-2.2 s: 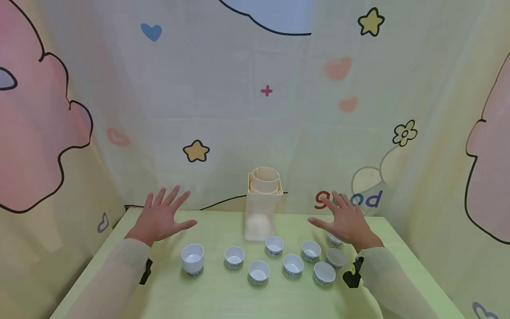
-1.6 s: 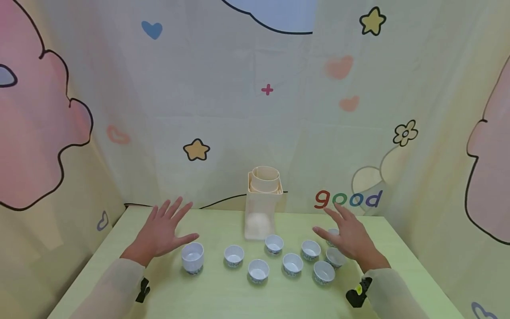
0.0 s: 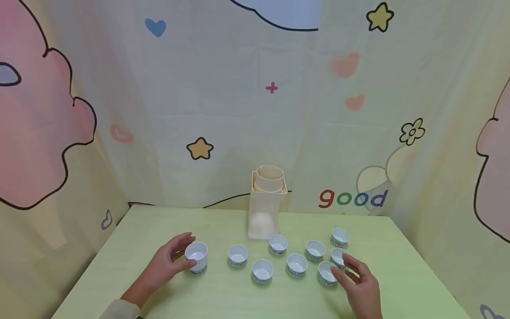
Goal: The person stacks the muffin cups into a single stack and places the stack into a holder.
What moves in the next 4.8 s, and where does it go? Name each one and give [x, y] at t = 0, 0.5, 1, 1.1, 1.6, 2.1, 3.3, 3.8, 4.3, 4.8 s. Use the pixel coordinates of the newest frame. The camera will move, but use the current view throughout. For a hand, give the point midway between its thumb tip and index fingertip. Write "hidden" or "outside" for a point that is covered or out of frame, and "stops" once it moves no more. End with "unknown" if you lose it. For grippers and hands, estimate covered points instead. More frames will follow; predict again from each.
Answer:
white patterned muffin cup: [327, 273] [327, 273] [328, 273] [329, 273] [328, 273] [329, 273] [316, 270] [303, 266] [288, 260] [267, 255]
right hand: [334, 252] [330, 261] [326, 264] [326, 264] [325, 264] [325, 263] [311, 259] [300, 254] [287, 251] [269, 246]

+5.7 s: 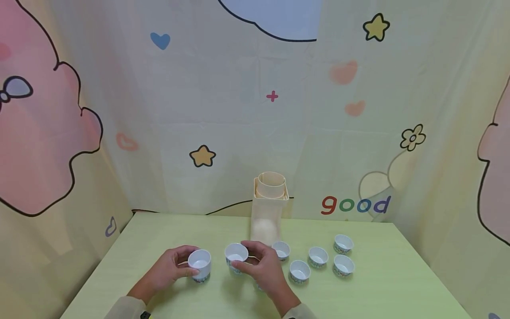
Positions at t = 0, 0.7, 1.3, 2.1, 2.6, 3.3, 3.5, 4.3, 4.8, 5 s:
white patterned muffin cup: [236, 255] [215, 250] [205, 248] [201, 252] [200, 256] stops
right hand: [240, 246] [221, 243] [211, 241] [207, 244] [207, 247] [207, 251] [207, 251] [209, 252] [217, 252] [225, 251]

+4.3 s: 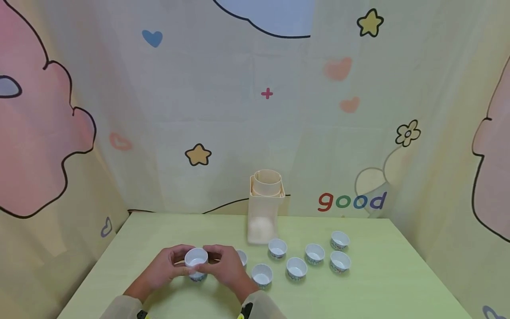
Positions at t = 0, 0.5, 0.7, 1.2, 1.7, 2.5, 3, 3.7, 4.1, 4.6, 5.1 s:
right hand: [206, 251] [214, 251] [222, 249] [246, 247] [280, 251] [323, 248] [339, 246] [336, 251] stops

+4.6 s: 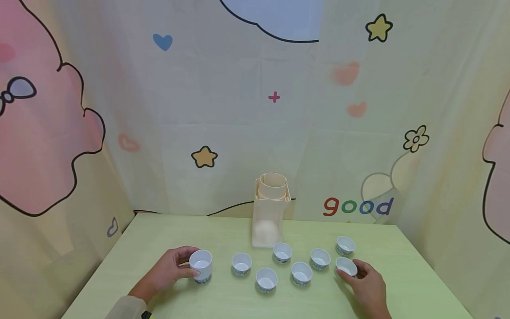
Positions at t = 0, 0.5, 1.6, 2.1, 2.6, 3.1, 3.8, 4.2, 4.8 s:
white patterned muffin cup: [346, 268] [345, 270] [334, 266] [324, 265] [315, 265] [307, 265] [288, 268] [278, 269] [264, 268]
right hand: [341, 257] [340, 259] [329, 256] [321, 255] [311, 253] [303, 253] [287, 257] [278, 257] [264, 258]

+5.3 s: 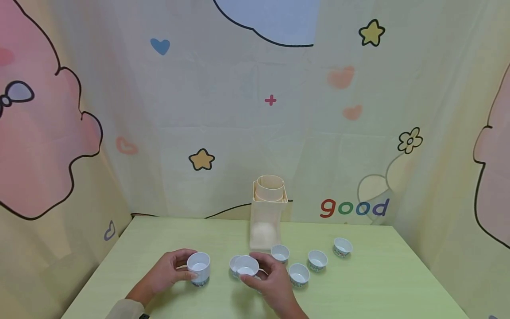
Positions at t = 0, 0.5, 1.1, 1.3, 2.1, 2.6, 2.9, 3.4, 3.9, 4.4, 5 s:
white patterned muffin cup: [246, 268] [232, 263] [223, 258] [220, 253] [204, 252] [201, 253] [199, 255] [199, 259] stops
right hand: [249, 258] [236, 254] [227, 248] [224, 244] [210, 244] [207, 244] [205, 245] [205, 249] [205, 252] [205, 253] [213, 255]

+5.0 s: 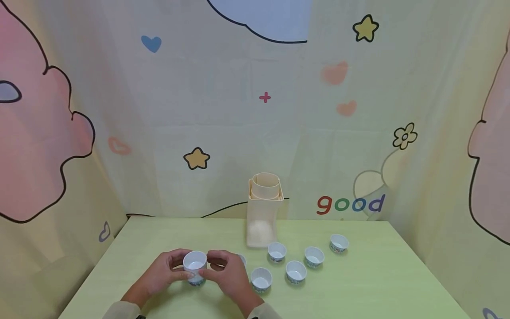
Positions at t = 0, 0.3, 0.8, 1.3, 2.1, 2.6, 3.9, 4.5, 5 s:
right hand: [209, 254] [223, 251] [259, 246] [297, 240] [333, 227] [337, 228] [336, 235] [335, 235] [332, 232]

